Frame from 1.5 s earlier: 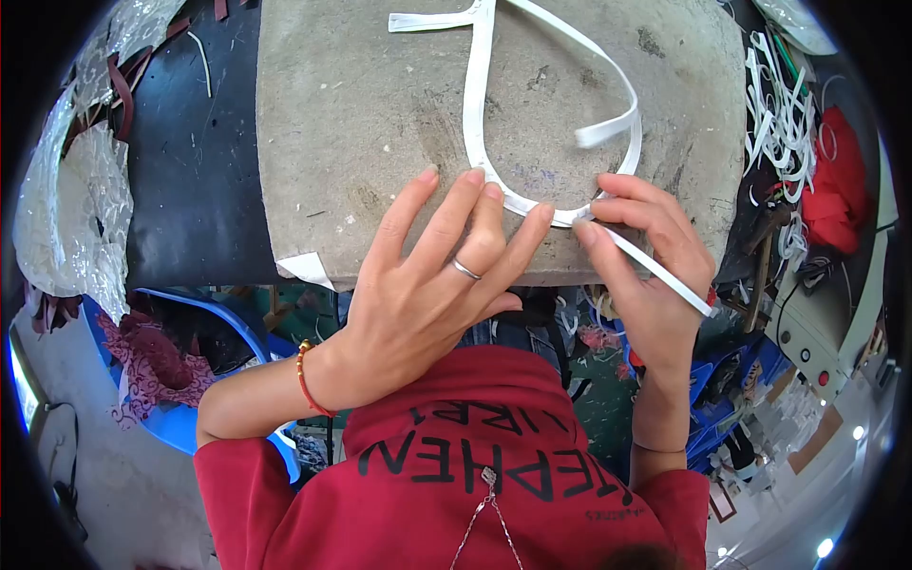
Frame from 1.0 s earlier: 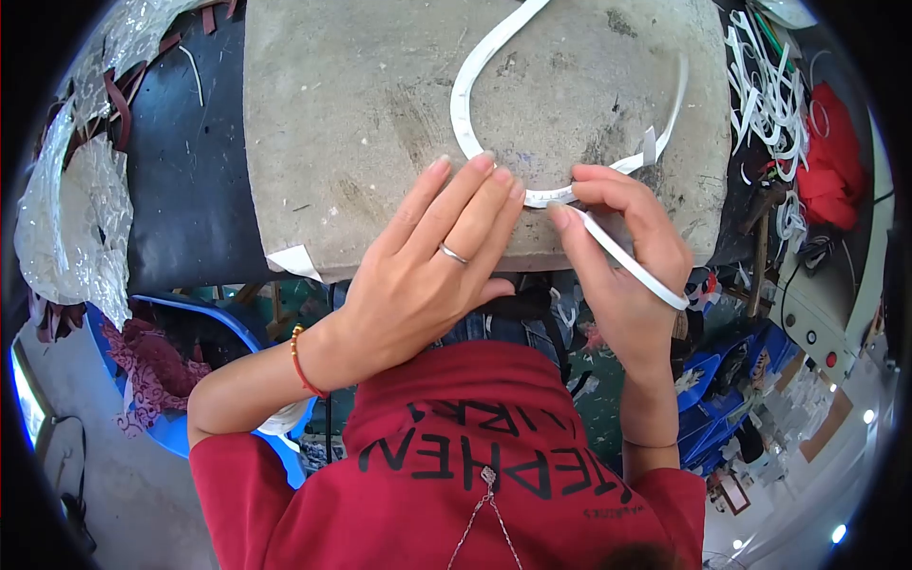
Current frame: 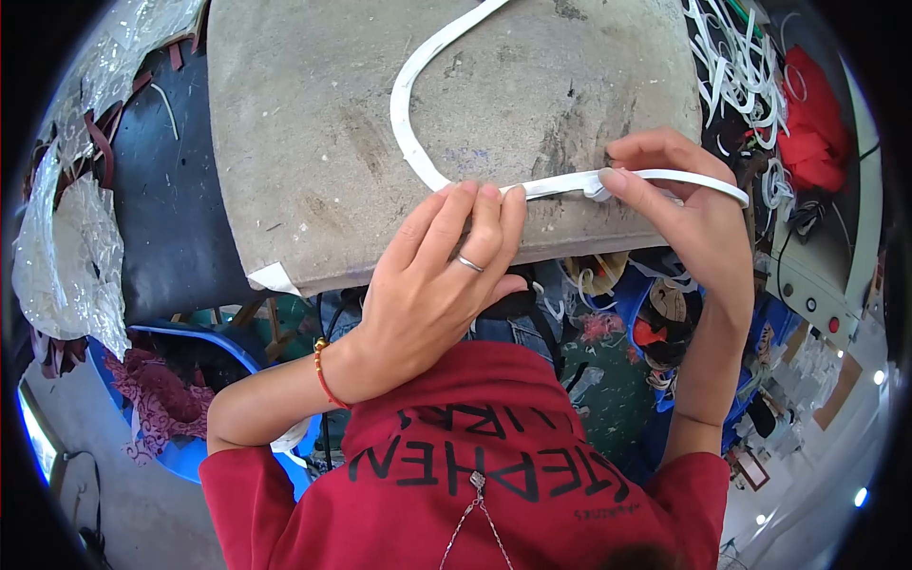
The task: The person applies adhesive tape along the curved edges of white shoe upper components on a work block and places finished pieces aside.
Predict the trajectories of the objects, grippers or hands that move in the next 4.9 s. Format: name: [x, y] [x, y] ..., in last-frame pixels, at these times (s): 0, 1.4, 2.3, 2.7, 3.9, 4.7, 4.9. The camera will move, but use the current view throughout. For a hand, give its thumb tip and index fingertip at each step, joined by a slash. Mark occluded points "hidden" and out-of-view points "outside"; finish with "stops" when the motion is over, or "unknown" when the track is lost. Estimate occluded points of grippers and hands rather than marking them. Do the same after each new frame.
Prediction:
white adhesive tape strip: [691, 180] [699, 190] [696, 213] [695, 227] [713, 194] [708, 231] [773, 263]
white U-shaped shoe upper strap: [436, 181] [434, 166] [456, 152] [461, 154] [399, 151] [388, 156] [407, 98]
left hand: [501, 283]/[518, 201] [550, 254]/[561, 197] [534, 288]/[570, 199] [536, 296]/[566, 217] [557, 260]/[570, 160] [559, 263]/[566, 173] [549, 258]/[555, 143]
right hand: [611, 180]/[619, 158] [626, 158]/[634, 170] [591, 159]/[612, 162] [625, 191]/[623, 207] [642, 162]/[645, 159] [701, 171]/[705, 172] [762, 188]/[751, 184]

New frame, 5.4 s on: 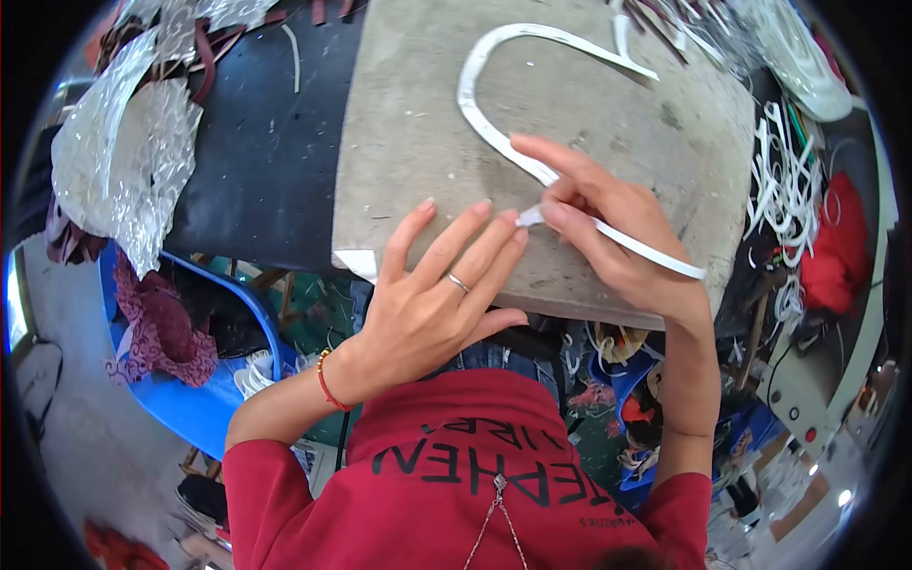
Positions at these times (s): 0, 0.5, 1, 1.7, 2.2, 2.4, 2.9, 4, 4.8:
white adhesive tape strip: [648, 252] [644, 256] [651, 276] [612, 290] [836, 255] [840, 252] [758, 280] [675, 228] [666, 245]
white U-shaped shoe upper strap: [469, 105] [469, 105] [470, 91] [495, 109] hidden hidden hidden hidden hidden
white U-shaped shoe upper strap: hidden hidden hidden [705, 25] hidden hidden [680, 260] [709, 182] [714, 217]
left hand: [511, 317]/[513, 235] [513, 333]/[517, 255] [534, 314]/[540, 230] [689, 15]/[693, 12] unknown
right hand: [558, 211]/[520, 138] [558, 207]/[563, 171] [600, 186]/[615, 176] [555, 189]/[569, 159] [842, 207]/[845, 208] [833, 192]/[845, 195] [715, 215]/[739, 211] [575, 196]/[532, 146] [619, 176]/[634, 182]

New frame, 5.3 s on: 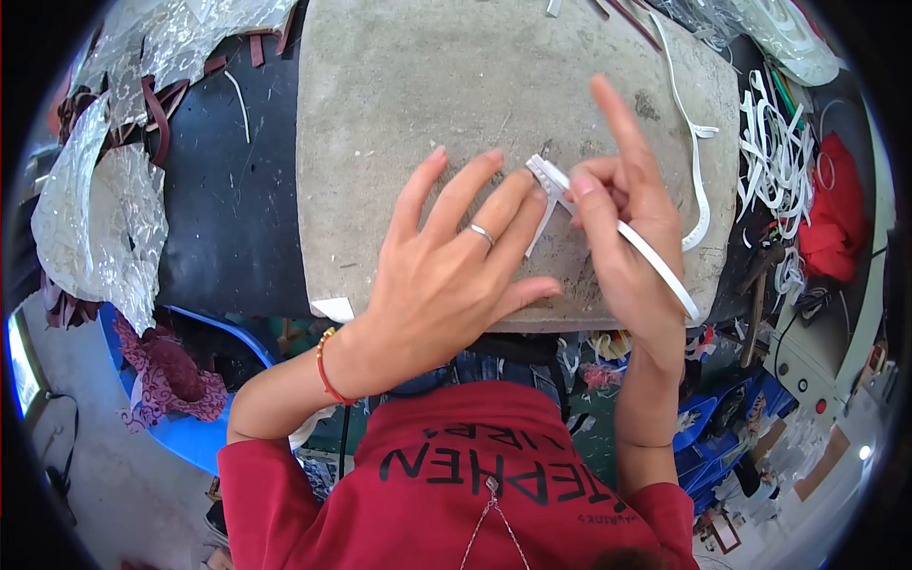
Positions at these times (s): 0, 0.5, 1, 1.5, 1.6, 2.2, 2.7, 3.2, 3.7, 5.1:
white adhesive tape strip: [656, 262] [683, 302] [647, 337] [691, 315] [705, 304] [555, 366] [640, 333] [594, 369] [625, 335] [707, 280]
white U-shaped shoe upper strap: [698, 232] [704, 225] [696, 241] [684, 228] [685, 226] [603, 259] [569, 274] [517, 288] [505, 280] [414, 271]
left hand: [538, 289]/[534, 202] [540, 306]/[544, 197] [562, 316]/[588, 206] [592, 342]/[635, 256] [602, 338]/[639, 256] [498, 343]/[519, 271] [522, 347]/[557, 284] [478, 343]/[496, 268] [505, 344]/[533, 290] [548, 340]/[561, 259]
right hand: [586, 181]/[585, 111] [629, 243]/[640, 223] [621, 260]/[628, 252] [657, 256]/[666, 246] [666, 259]/[673, 248] [525, 291]/[544, 272] [588, 285]/[598, 266] [551, 304]/[557, 302] [564, 278]/[576, 267] [640, 259]/[648, 235]

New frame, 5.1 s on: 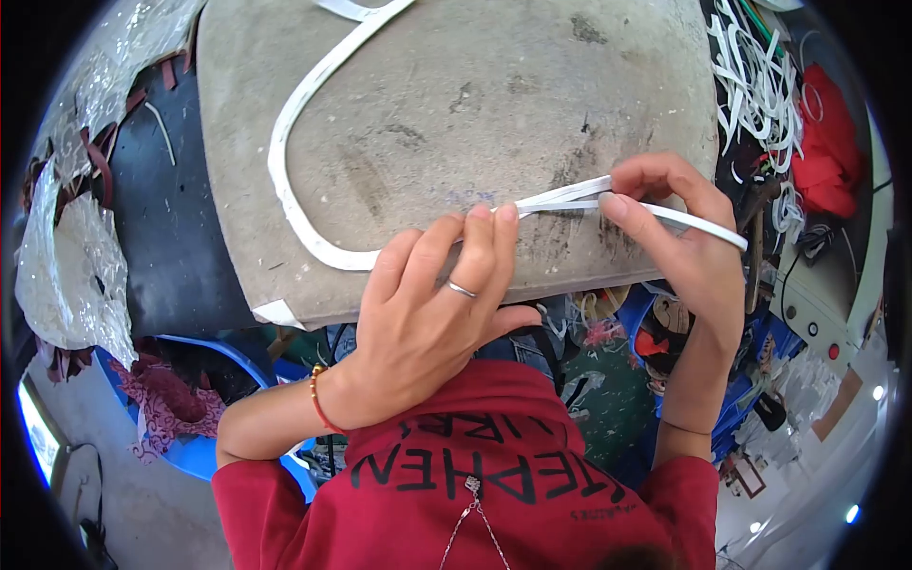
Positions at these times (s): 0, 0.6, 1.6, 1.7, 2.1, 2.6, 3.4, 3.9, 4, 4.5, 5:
white adhesive tape strip: [693, 222] [715, 217] [660, 313] [658, 318] [650, 349] [655, 422] [863, 192] [802, 179] [765, 150] hidden [786, 182]
white U-shaped shoe upper strap: [342, 259] [352, 255] [409, 245] [406, 242] [402, 245] [413, 252] [749, 129] hidden hidden hidden hidden
white U-shaped shoe upper strap: hidden hidden hidden hidden hidden hidden outside outside outside hidden [724, 90]
left hand: [513, 311]/[506, 218] [543, 299]/[568, 201] [573, 291]/[590, 207] [567, 294]/[590, 207] [547, 311]/[608, 228] [540, 317]/[622, 245] outside [494, 152]/[553, 103] [461, 198]/[513, 138] [366, 58]/outside [376, 113]/[403, 64]
right hand: [605, 205]/[611, 175] [647, 185]/[658, 164] [629, 220]/[658, 160] [626, 215]/[655, 158] [621, 259]/[640, 240] [628, 332]/[648, 319] [835, 116]/[848, 119] [754, 96]/[767, 89] [688, 58]/[707, 48] unknown

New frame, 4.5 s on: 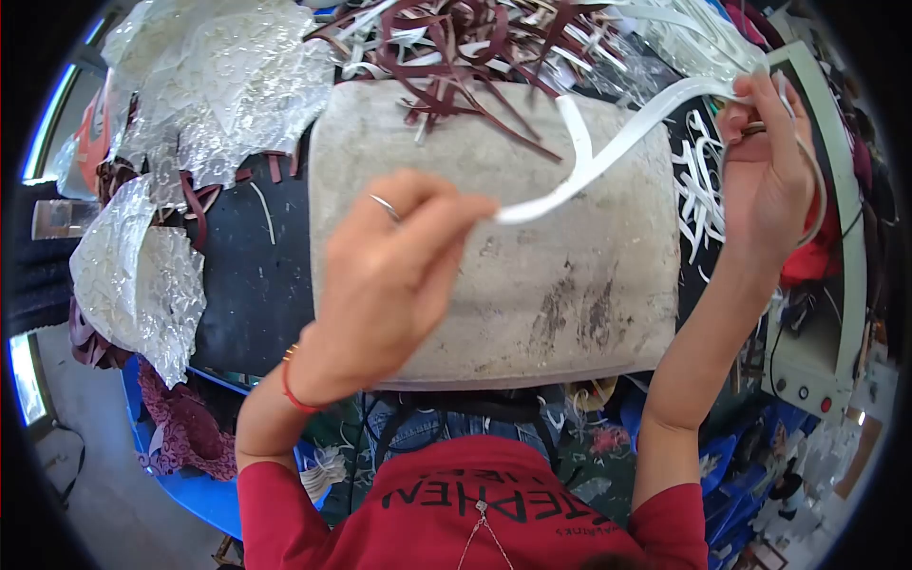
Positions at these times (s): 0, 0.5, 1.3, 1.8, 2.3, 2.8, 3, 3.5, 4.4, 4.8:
white adhesive tape strip: [818, 178] [716, 275] [666, 355] [557, 337] [560, 382] [560, 401] [542, 418] [591, 419] [588, 336] [548, 345]
white U-shaped shoe upper strap: [684, 90] [651, 226] [590, 283] [579, 258] [595, 269] [590, 282] [594, 282] [596, 280] [605, 244] [595, 265]
left hand: [444, 236]/[491, 204] [437, 253]/[455, 225] [476, 355]/[477, 291] [477, 374]/[471, 313] [489, 390]/[491, 320] [469, 398]/[490, 332] [466, 402]/[500, 330] [463, 398]/[502, 335] [477, 392]/[479, 318] [475, 395]/[475, 323]
right hand: [756, 76]/[749, 65] [667, 243]/[686, 212] [649, 275]/[639, 251] [495, 288]/[490, 233] [520, 323]/[524, 301] [519, 337]/[534, 323] [506, 359]/[519, 353] [570, 345]/[562, 341] [519, 292]/[521, 263] [488, 293]/[492, 276]

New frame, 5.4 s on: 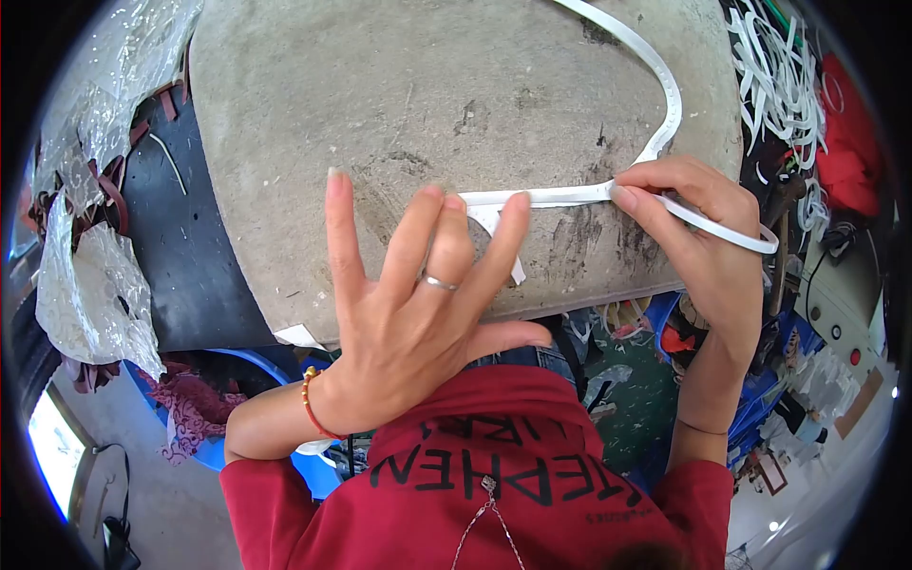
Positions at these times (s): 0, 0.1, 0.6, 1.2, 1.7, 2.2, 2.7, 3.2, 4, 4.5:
white adhesive tape strip: [717, 229] [711, 239] [545, 354] [564, 403] [567, 345] [642, 273] [526, 343] [586, 279] [502, 334] [545, 261]
white U-shaped shoe upper strap: [657, 144] [659, 141] [584, 204] [565, 195] [558, 188] [557, 185] [465, 226] [462, 240] [388, 271] [317, 261]
left hand: [541, 332]/[514, 208] [559, 323]/[547, 207] [463, 345]/[443, 241] [426, 343]/[439, 255] [443, 346]/[465, 264] [464, 336]/[482, 257] [444, 350]/[401, 270] [465, 331]/[448, 264] [424, 337]/[401, 279] [409, 352]/[362, 281]
right hand: [632, 195]/[632, 182] [632, 197]/[635, 184] [480, 276]/[489, 250] [518, 272]/[504, 245] [507, 253]/[510, 254] [557, 236]/[549, 216] [440, 288]/[437, 269] [492, 240]/[483, 226] [434, 267]/[412, 249] [448, 225]/[446, 206]

